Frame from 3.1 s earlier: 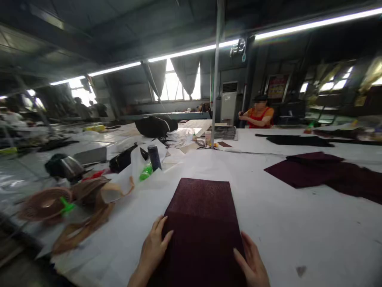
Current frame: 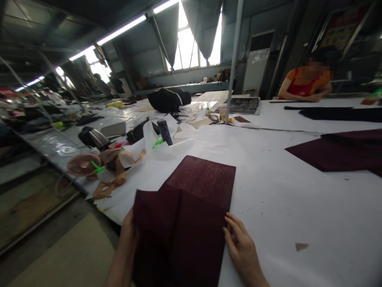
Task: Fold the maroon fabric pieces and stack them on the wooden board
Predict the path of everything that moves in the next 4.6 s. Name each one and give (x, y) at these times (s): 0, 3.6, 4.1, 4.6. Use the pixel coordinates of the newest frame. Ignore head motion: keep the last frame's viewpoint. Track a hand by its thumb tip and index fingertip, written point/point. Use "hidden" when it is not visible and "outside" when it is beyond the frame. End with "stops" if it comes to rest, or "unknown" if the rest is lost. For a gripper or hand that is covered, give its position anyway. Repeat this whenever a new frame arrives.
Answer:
maroon fabric piece: (179, 239) (255, 218) (255, 218) (262, 260)
stack of maroon fabric pieces: (200, 191) (200, 191) (200, 191) (269, 212)
translucent white paper sheet: (152, 159) (180, 159) (179, 163) (184, 165)

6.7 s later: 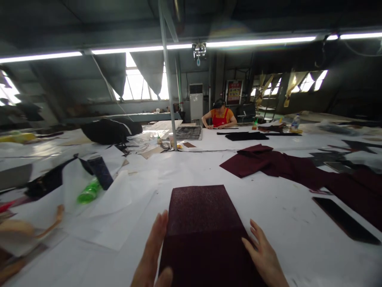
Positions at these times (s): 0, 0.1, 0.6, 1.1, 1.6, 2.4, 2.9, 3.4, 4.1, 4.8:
maroon fabric piece: (209, 265) (206, 258) outside outside outside outside outside outside outside outside
stack of maroon fabric pieces: (203, 225) (202, 220) (205, 232) (209, 258) (208, 255) (206, 249) stops
right hand: (244, 234)/(250, 220) (243, 234)/(249, 221) (246, 245)/(252, 227) outside/(251, 280) outside/(253, 284) (243, 286)/(239, 267) (209, 270)/(208, 268) (208, 270)/(207, 272) (208, 272)/(203, 265) (197, 270)/(195, 272)

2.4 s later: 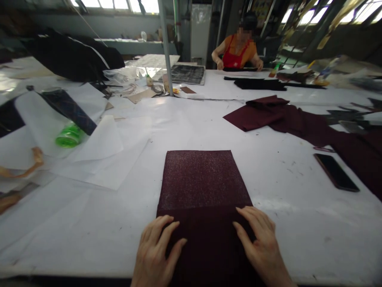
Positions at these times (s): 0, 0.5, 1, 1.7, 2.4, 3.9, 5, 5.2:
left hand: (178, 238)/(177, 223) (186, 215)/(187, 208) unknown
right hand: (238, 224)/(237, 211) (206, 211)/(206, 210) (205, 211)/(204, 212) (206, 213)/(201, 208) (195, 210)/(193, 212) (184, 228)/(180, 221) (245, 218)/(243, 217) (223, 217)/(219, 215)

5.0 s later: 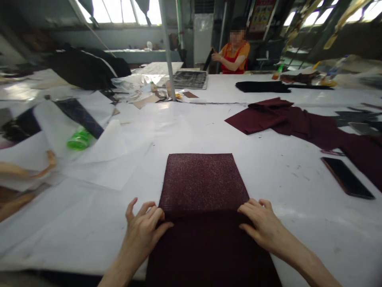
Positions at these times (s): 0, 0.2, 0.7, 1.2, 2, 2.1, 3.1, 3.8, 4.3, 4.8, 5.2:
maroon fabric piece: (208, 254) (200, 255) (196, 248) (196, 248) (197, 247) (198, 247) (201, 259) (212, 262) (213, 259) (219, 257) (223, 253)
left hand: (170, 222)/(162, 222) (171, 222)/(159, 220) (158, 219)/(161, 216) (151, 223)/(162, 216) (154, 224)/(162, 216) (154, 224)/(162, 217) (164, 232)/(174, 214) (173, 232)/(186, 212) (182, 230)/(198, 212) (192, 230)/(209, 212) (199, 229)/(218, 213)
right hand: (244, 222)/(241, 220) (221, 221)/(217, 218) (175, 213)/(173, 216) (179, 217)/(167, 217) (180, 219)/(167, 218) (180, 219)/(167, 218) (189, 219)/(178, 216) (210, 219)/(199, 215) (221, 217)/(212, 214) (234, 218)/(225, 213) (244, 218)/(235, 212)

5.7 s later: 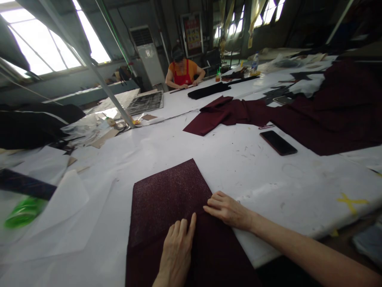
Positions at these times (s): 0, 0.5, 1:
maroon fabric piece: (194, 255) (194, 252) (186, 258)
left hand: (180, 239)/(194, 216) (186, 234)/(200, 212) (191, 230)/(202, 211)
right hand: (210, 213)/(204, 210) (213, 211)/(206, 209) (220, 207)/(209, 204)

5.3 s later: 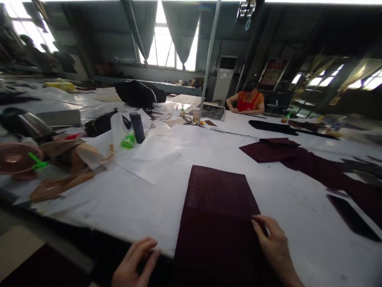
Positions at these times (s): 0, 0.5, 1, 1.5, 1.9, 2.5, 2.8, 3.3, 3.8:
maroon fabric piece: (218, 251) (222, 248) (222, 241) (222, 241) (222, 247) (222, 239) (219, 236) stops
right hand: (254, 223)/(254, 219) (209, 212)/(208, 210) (207, 214)/(206, 216) (209, 214)/(205, 215) (248, 222)/(248, 212) (206, 210)/(202, 206) (207, 209)/(201, 209) (207, 211)/(198, 209) (206, 212)/(198, 209)

